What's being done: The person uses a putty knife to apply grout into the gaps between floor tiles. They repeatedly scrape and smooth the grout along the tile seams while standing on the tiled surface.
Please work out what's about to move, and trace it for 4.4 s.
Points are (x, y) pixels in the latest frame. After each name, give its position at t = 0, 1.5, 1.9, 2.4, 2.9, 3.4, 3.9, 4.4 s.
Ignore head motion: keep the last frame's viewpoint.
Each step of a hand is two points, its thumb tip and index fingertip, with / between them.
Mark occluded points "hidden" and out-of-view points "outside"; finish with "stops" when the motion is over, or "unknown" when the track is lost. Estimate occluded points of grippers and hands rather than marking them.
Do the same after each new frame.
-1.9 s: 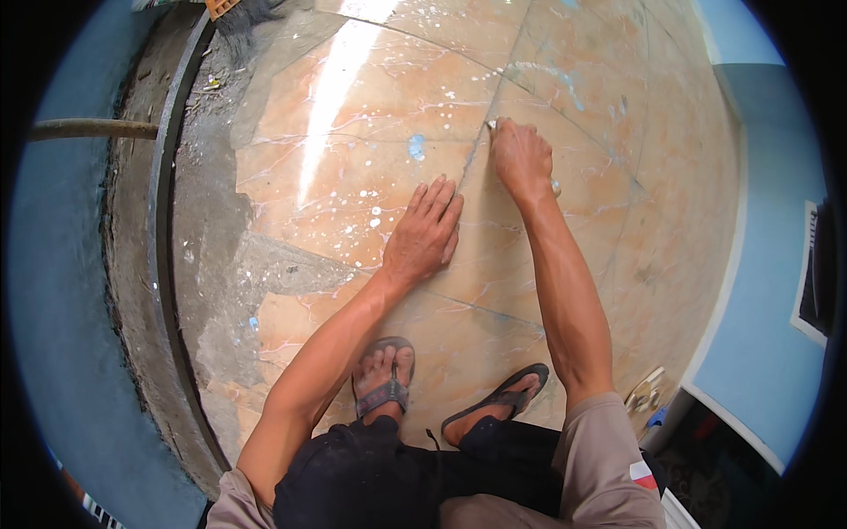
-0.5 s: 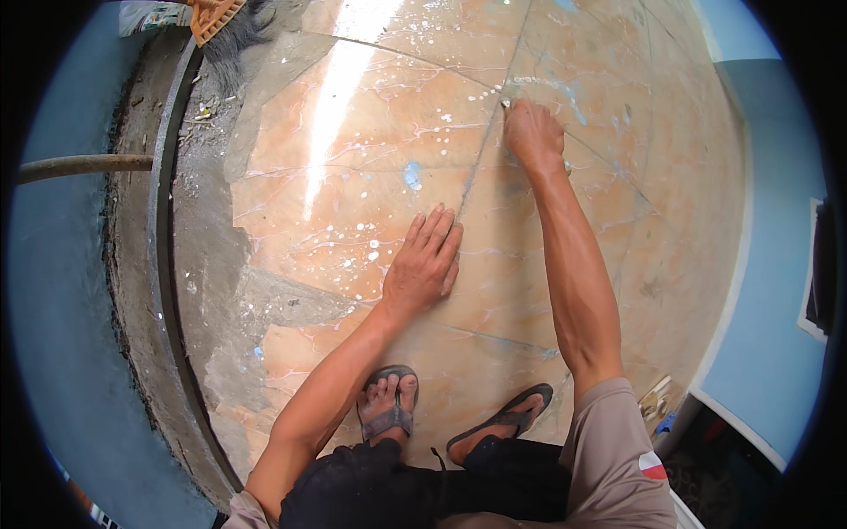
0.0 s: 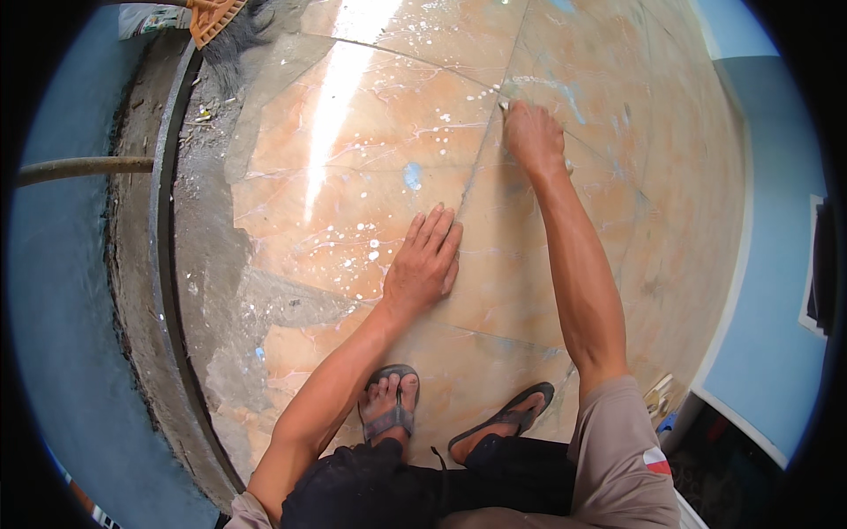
putty knife with metal blade: (506, 107) (512, 199) (535, 175) (531, 192) (543, 171) (534, 186) (535, 156) (524, 175)
right hand: (516, 116)/(517, 121) (521, 203)/(525, 199) (538, 186)/(543, 189) (537, 192)/(541, 195) (545, 174)/(550, 177) (546, 186)/(547, 192) (541, 170)/(543, 170) (532, 176)/(536, 178)

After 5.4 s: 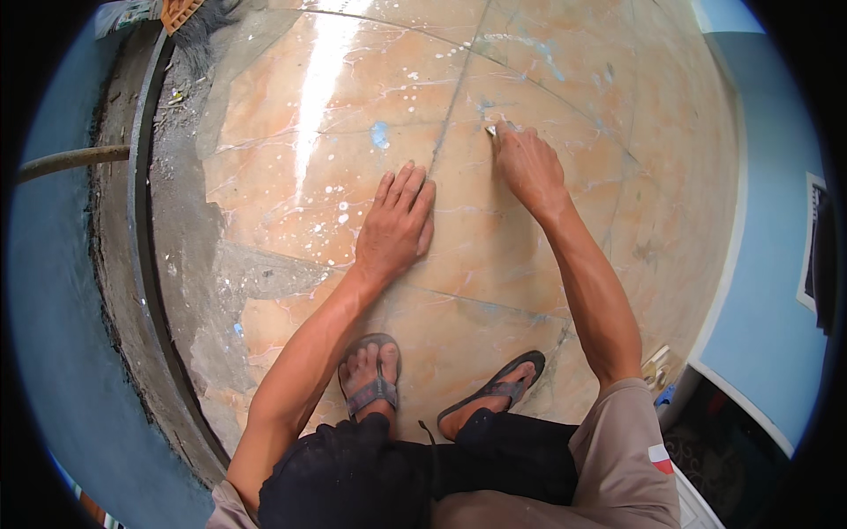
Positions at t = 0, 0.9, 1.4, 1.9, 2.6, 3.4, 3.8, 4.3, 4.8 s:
putty knife with metal blade: (492, 131) (482, 124) (483, 118) (477, 116) (473, 94) (510, 91) (501, 90) (487, 123) (524, 74)
right hand: (502, 135)/(506, 136) (493, 123)/(495, 128) (491, 120)/(497, 126) (484, 112)/(491, 119) (484, 92)/(484, 100) (512, 103)/(518, 108) (504, 99)/(512, 109) (492, 123)/(500, 133) (517, 85)/(525, 92)

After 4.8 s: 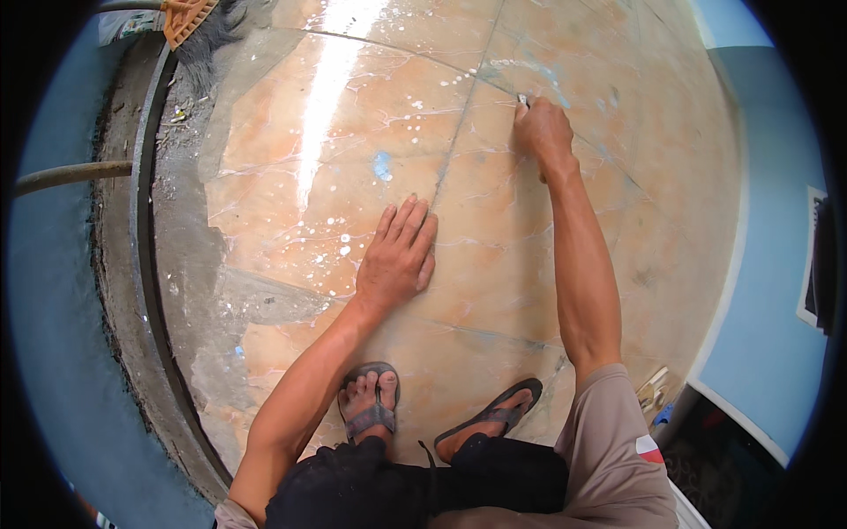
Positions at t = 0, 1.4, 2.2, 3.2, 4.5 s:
putty knife with metal blade: (523, 101) (569, 179) (541, 155) (561, 153) (604, 176)
right hand: (516, 112)/(524, 118) (565, 179)/(561, 162) (542, 166)/(541, 149) (549, 152)/(546, 135) (591, 170)/(594, 157)

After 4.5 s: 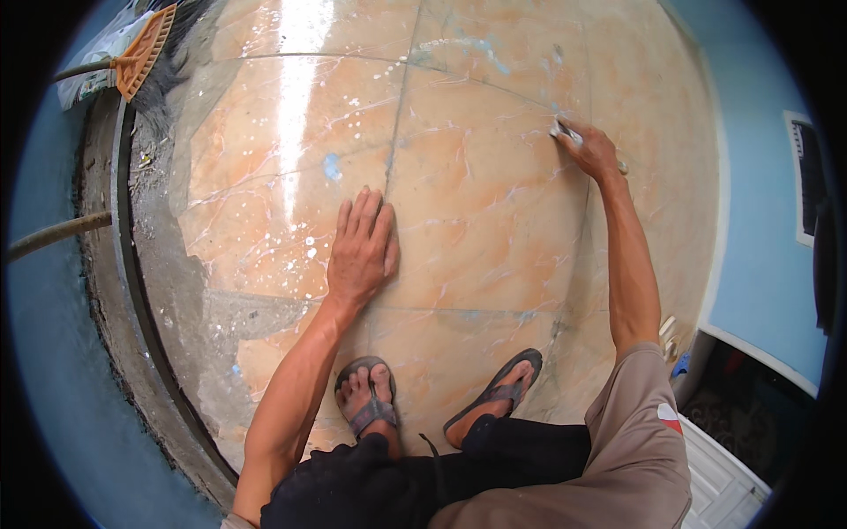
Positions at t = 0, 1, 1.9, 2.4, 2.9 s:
putty knife with metal blade: (568, 132) (435, 119) (417, 149) (429, 169) (410, 183)
right hand: (552, 128)/(554, 115) (440, 123)/(431, 107) (426, 144)/(428, 128) (442, 170)/(433, 151) (420, 190)/(414, 168)

